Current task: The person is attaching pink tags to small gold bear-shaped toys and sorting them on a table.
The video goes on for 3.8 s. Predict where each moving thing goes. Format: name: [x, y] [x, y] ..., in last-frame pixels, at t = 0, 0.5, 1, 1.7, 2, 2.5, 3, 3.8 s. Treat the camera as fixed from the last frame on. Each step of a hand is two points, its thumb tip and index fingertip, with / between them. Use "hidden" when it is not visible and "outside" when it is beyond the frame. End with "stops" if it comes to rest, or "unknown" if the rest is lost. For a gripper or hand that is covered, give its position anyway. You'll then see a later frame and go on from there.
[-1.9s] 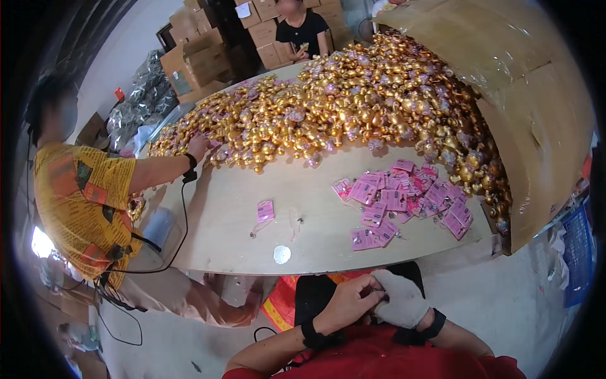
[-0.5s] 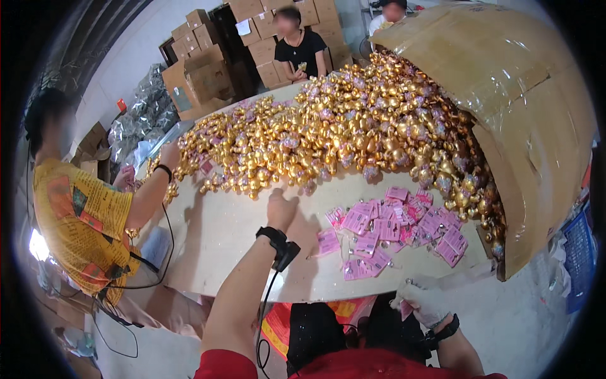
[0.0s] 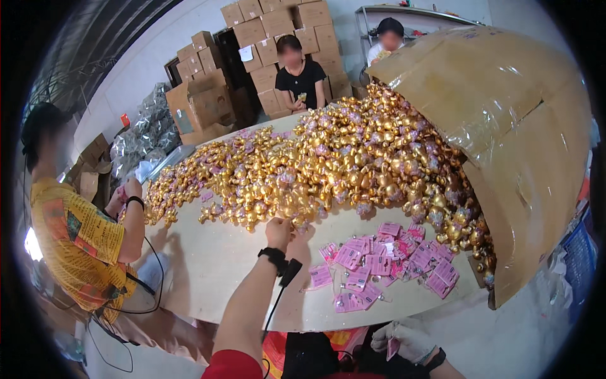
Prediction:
gold bear toy: [299, 219] [288, 269] [286, 269] [286, 269] [286, 269] [286, 269] [287, 268] [280, 347]
pink tag with string: [392, 348] [374, 350] hidden hidden hidden hidden hidden hidden
left hand: [288, 220]/[288, 225] [283, 283]/[276, 276] [352, 353]/[346, 353] [353, 355]/[348, 351] [350, 353]/[345, 348] [343, 356]/[338, 352] [292, 279]/[295, 258] [294, 340]/[295, 319]
right hand: [390, 332]/[379, 338] [366, 335]/[366, 340] [347, 360]/[352, 358] [348, 359]/[341, 342] [347, 358]/[345, 346] [344, 360]/[345, 352] [341, 365]/[345, 361] [345, 359]/[344, 360]

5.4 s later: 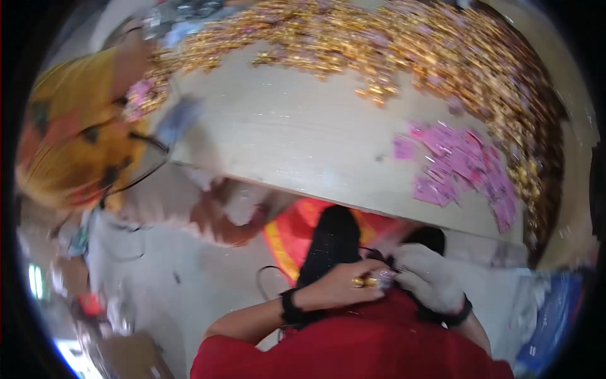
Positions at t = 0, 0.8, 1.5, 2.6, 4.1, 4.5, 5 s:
gold bear toy: [373, 280] [390, 291] [391, 302] [381, 279] hidden hidden hidden
pink tag with string: [404, 148] [404, 148] [404, 148] [404, 148] [404, 148] [413, 151] [421, 125]
left hand: [383, 295]/[388, 270] [386, 309]/[391, 279] [387, 318]/[393, 293] [379, 296]/[383, 268] [359, 138]/[362, 130] [398, 147]/[397, 133] [405, 122]/[406, 115]
right hand: [402, 280]/[401, 267] [405, 296]/[413, 294] [400, 308]/[410, 304] [417, 283]/[406, 278] [433, 254]/[431, 254] [426, 257]/[424, 256] [428, 263]/[426, 263]

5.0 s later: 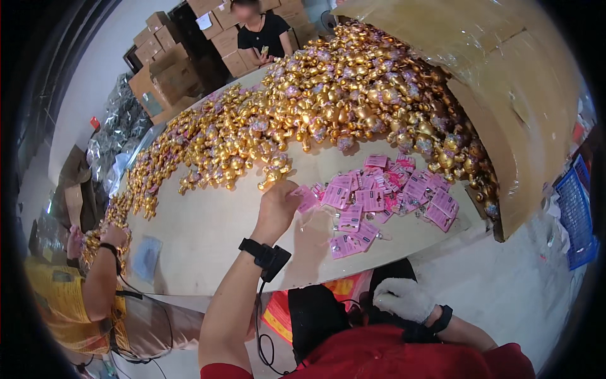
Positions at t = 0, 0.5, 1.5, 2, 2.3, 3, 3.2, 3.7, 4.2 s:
pink tag with string: [305, 198] [291, 206] [361, 303] [364, 323] [361, 312] [355, 288] hidden hidden hidden
left hand: [298, 198]/[296, 191] [283, 199]/[286, 200] [357, 320]/[359, 326] [360, 322]/[366, 326] [364, 325]/[371, 316] [360, 326]/[351, 332] [360, 321]/[350, 321] [360, 318]/[349, 320] [268, 194]/[260, 189]
right hand: [377, 301]/[378, 300] [378, 291]/[380, 291] [367, 324]/[369, 295] [365, 340]/[354, 306] [363, 326]/[344, 301] [356, 327]/[354, 320] [359, 325]/[359, 318] [355, 325]/[361, 319] [364, 318]/[362, 312]

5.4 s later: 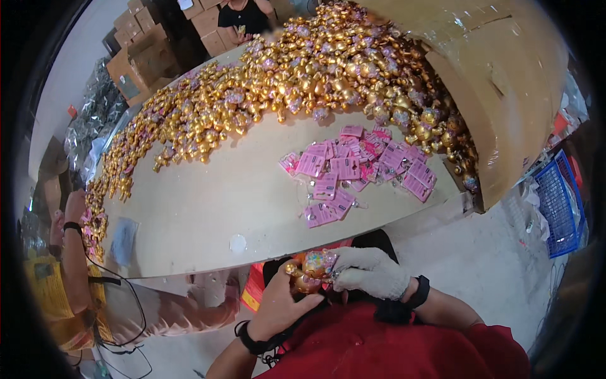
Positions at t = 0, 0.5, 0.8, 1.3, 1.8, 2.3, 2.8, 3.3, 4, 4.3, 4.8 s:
gold bear toy: [310, 271] [306, 288] [324, 314] [326, 310] [329, 313] [331, 317] [332, 318] [286, 291] [184, 243] [151, 174] [145, 166]
pink tag with string: hidden hidden hidden hidden hidden hidden hidden [333, 275] [204, 233] [173, 213] [136, 183]
left hand: [321, 299]/[301, 264] [317, 307]/[282, 263] [326, 344]/[323, 301] [328, 341]/[324, 305] [328, 342]/[328, 308] [328, 344]/[328, 315] [326, 343]/[329, 314] [307, 316]/[297, 279] [181, 244]/[194, 244] [167, 199]/[160, 193] [283, 168]/[281, 160]
right hand: [338, 280]/[334, 278] [347, 296]/[342, 290] [352, 309]/[355, 303] [357, 312]/[358, 304] [356, 317]/[362, 309] [358, 322]/[364, 316] [355, 323]/[360, 321] [356, 282]/[346, 277] [370, 250]/[365, 257] [363, 264]/[359, 269] [365, 273]/[361, 277]

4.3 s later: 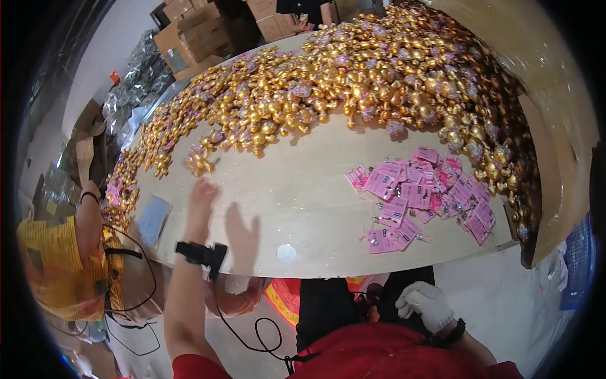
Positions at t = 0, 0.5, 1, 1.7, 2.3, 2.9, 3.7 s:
pink tag with string: [223, 210] [181, 167] stops
pink tag with string: [357, 178] [359, 177] [350, 165] [402, 254] [401, 286] [409, 303] [418, 325]
left hand: [214, 189]/[206, 178] [351, 178]/[350, 169] [340, 165]/[336, 156] [388, 246]/[390, 239] [384, 294]/[382, 302] [393, 323]/[393, 314] [398, 287]/[386, 288]
right hand: [411, 295]/[406, 299] [410, 304]/[404, 307] [414, 305]/[409, 309] [418, 268]/[420, 256] [412, 291]/[412, 298] [395, 323]/[389, 299] [401, 312]/[394, 306]

